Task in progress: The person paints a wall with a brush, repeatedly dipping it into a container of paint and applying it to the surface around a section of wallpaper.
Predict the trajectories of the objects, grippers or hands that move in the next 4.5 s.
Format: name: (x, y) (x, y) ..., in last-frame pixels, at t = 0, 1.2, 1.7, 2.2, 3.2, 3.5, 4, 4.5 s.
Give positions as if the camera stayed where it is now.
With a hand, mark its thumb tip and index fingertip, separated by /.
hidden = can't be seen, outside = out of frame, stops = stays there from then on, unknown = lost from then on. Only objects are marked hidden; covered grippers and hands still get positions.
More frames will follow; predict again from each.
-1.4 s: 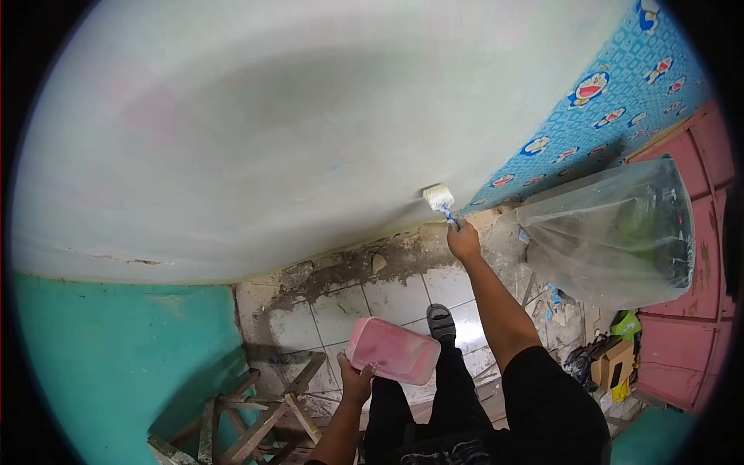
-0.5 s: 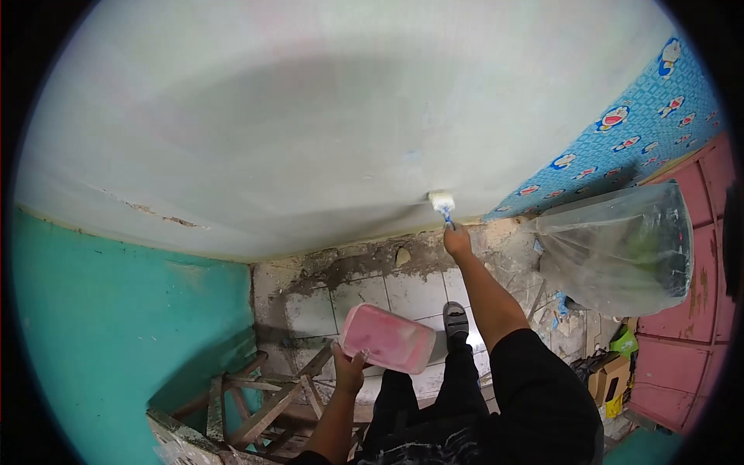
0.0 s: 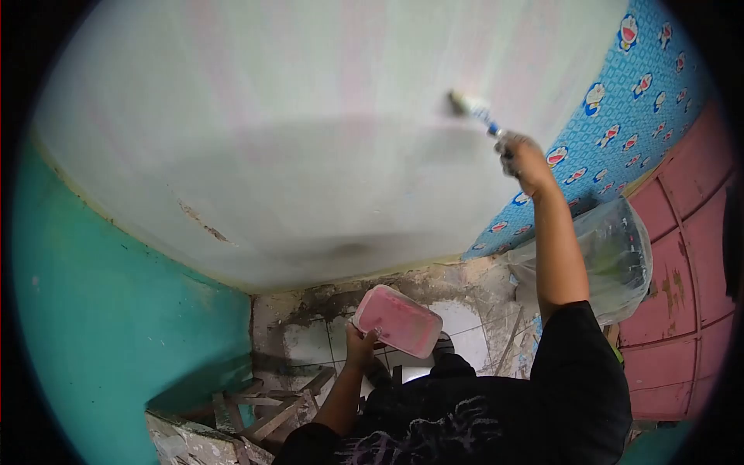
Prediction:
blue-handled paintbrush: (481, 114) (502, 35) (406, 203) outside (399, 287) (376, 356) (449, 381) (519, 377)
pink plastic paint container: (398, 321) (354, 327) (324, 343) (338, 340) (330, 325) (348, 333) (430, 355) (498, 354)
left hand: (377, 328)/(366, 319) (327, 335)/(322, 321) (302, 356)/(298, 345) (314, 350)/(310, 340) (296, 337)/(296, 323) (303, 341)/(315, 323) (390, 349)/(399, 331) (474, 353)/(469, 337)
right hand: (501, 138)/(492, 138) (505, 68)/(520, 52) (420, 220)/(418, 212) outside (422, 313)/(411, 306) (406, 371)/(394, 356) (477, 393)/(472, 384) (534, 393)/(529, 383)

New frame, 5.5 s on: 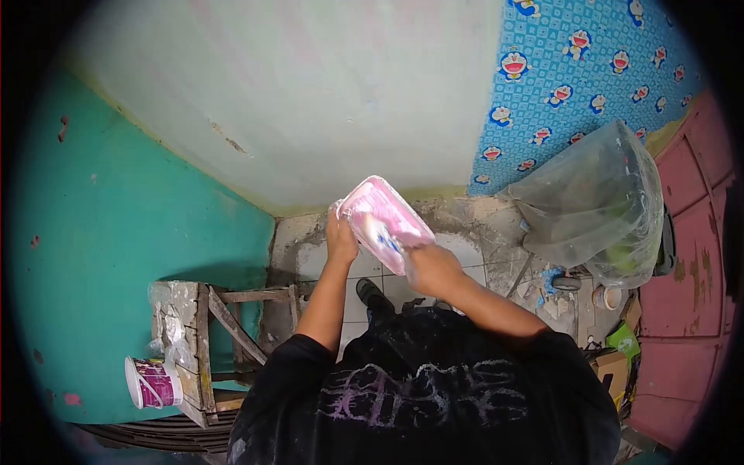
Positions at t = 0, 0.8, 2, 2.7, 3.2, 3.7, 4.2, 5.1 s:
blue-handled paintbrush: (385, 239) (355, 226) (332, 179) (446, 158) (418, 165) (385, 171) (383, 167) (478, 180)
pink plastic paint container: (386, 224) (329, 210) (317, 164) (412, 157) (382, 163) (359, 160) (355, 155) (425, 199)
left hand: (344, 212)/(348, 201) (300, 208)/(299, 202) (294, 168)/(294, 163) (386, 156)/(381, 155) (355, 164)/(347, 165) (335, 159)/(333, 155) (332, 151)/(333, 151) (405, 201)/(403, 201)
right hand: (412, 263)/(411, 256) (372, 238)/(368, 238) (340, 193)/(345, 186) (467, 172)/(463, 168) (437, 167)/(433, 177) (400, 182)/(403, 182) (398, 181)/(398, 182) (485, 188)/(480, 191)

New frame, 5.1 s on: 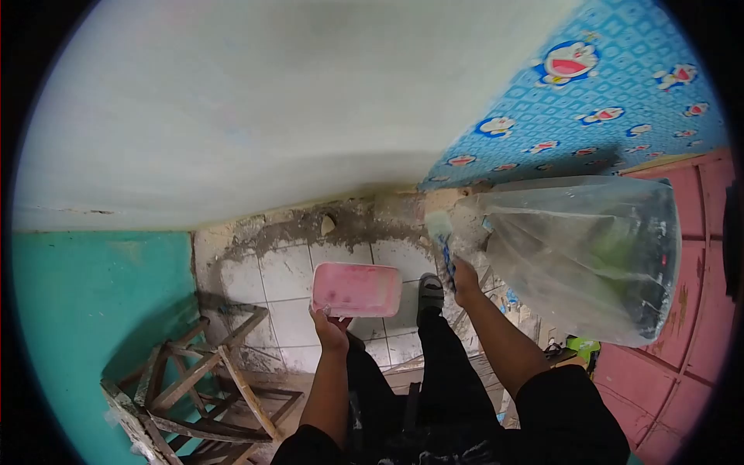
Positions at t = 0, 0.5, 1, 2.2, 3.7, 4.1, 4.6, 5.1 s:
blue-handled paintbrush: (443, 239) (418, 209) (419, 192) (431, 169) (389, 177) (387, 205) (394, 169) (364, 186)
pink plastic paint container: (357, 289) (343, 293) (351, 288) (345, 281) (329, 283) (327, 286) (329, 286) (326, 293)
left hand: (326, 306)/(323, 291) (318, 307)/(315, 294) (332, 299)/(328, 290) (330, 293)/(324, 283) (313, 294)/(311, 288) (312, 298)/(310, 291) (316, 298)/(312, 291) (312, 305)/(308, 299)
right hand: (453, 256)/(444, 261) (416, 228)/(416, 227) (416, 205)/(421, 200) (428, 188)/(428, 178) (385, 197)/(389, 187) (386, 215)/(384, 217) (388, 185)/(394, 178) (371, 200)/(369, 194)

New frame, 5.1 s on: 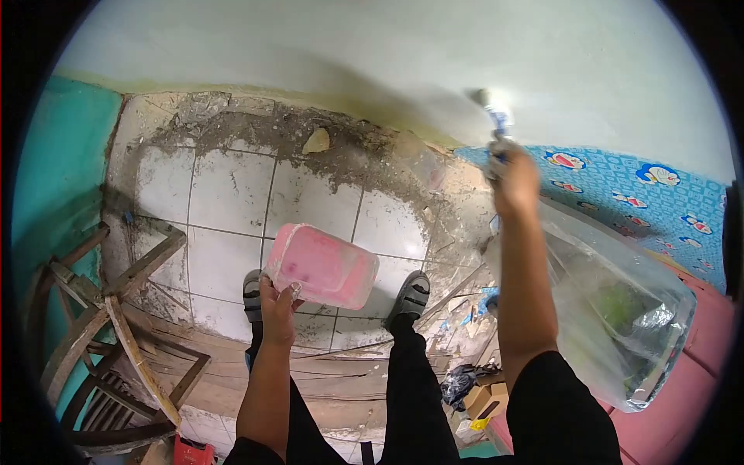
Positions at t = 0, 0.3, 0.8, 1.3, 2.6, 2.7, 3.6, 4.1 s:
blue-handled paintbrush: (499, 119) (558, 112) (496, 111) (433, 130) (476, 432) hidden hidden hidden
pink plastic paint container: (322, 266) (316, 271) (299, 297) (292, 303) outside hidden hidden hidden
left hand: (291, 285)/(281, 265) (288, 293)/(276, 270) (276, 320)/(262, 299) (270, 329)/(256, 306) unknown
right hand: (500, 147)/(494, 135) (524, 129)/(520, 124) (495, 128)/(482, 128) (428, 148)/(421, 156) (486, 456)/(468, 450) outside unknown

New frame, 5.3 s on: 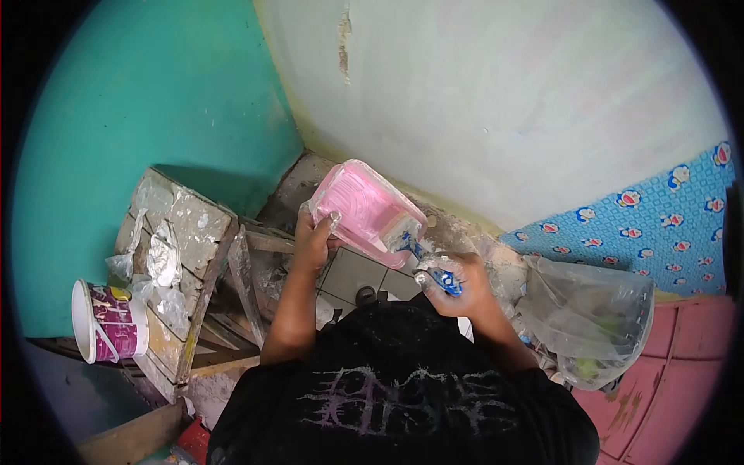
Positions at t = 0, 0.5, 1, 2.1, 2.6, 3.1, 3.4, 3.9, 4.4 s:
blue-handled paintbrush: (412, 245) (428, 259) (441, 272) (555, 274) (542, 259) (469, 229) (482, 219) (484, 212) (519, 194)
pink plastic paint container: (366, 214) (397, 223) (412, 235) (533, 254) (499, 244) (414, 198) (397, 220) (412, 234) (421, 240)
left hand: (335, 213)/(329, 201) (371, 217)/(361, 201) (387, 230)/(376, 214) (524, 239)/(510, 233) (487, 229)/(477, 231) (396, 188)/(393, 186) (379, 211)/(379, 212) (396, 225)/(396, 226) (408, 231)/(405, 231)
right hand: (424, 282)/(424, 274) (436, 278)/(441, 273) (451, 284)/(453, 283) (581, 282)/(569, 278) (553, 298)/(547, 274) (469, 244)/(461, 245) (478, 229)/(470, 232) (481, 218)/(478, 224) (511, 203)/(507, 203)

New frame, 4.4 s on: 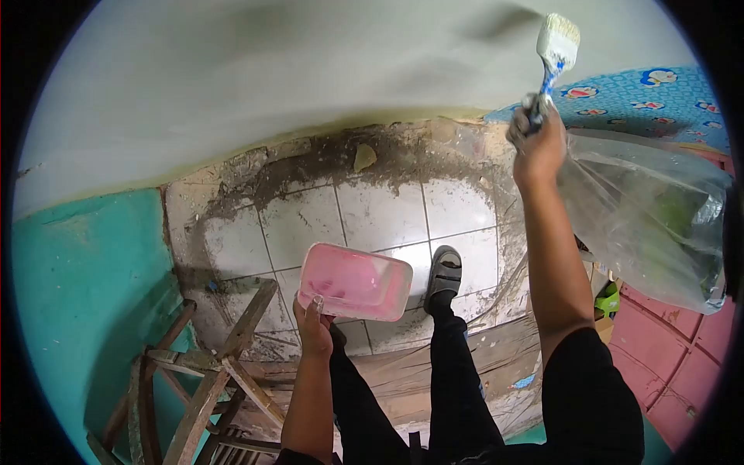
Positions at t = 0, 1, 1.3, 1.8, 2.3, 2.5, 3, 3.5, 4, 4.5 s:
blue-handled paintbrush: (552, 67) (435, 98) (424, 81) (409, 139) (500, 38) (404, 91) (417, 41) (369, 120) (384, 79) (328, 46)
pink plastic paint container: (355, 282) (330, 286) (329, 289) (332, 276) (322, 276) (323, 277) (313, 278) (307, 276) (304, 276) (297, 295)
left hand: (316, 298)/(315, 281) (303, 303)/(299, 289) (303, 304)/(300, 290) (310, 292)/(302, 278) (298, 295)/(291, 279) (300, 294)/(293, 280) (290, 295)/(285, 281) (285, 294)/(279, 281) (284, 292)/(280, 279) (276, 310)/(273, 296)
right hand: (539, 99)/(528, 103) (434, 124)/(430, 131) (438, 100)/(423, 107) (414, 152)/(416, 158) (484, 87)/(465, 89) (397, 121)/(395, 132) (427, 85)/(404, 95) (372, 143)/(366, 152) (376, 109)/(371, 118) (359, 79)/(339, 96)

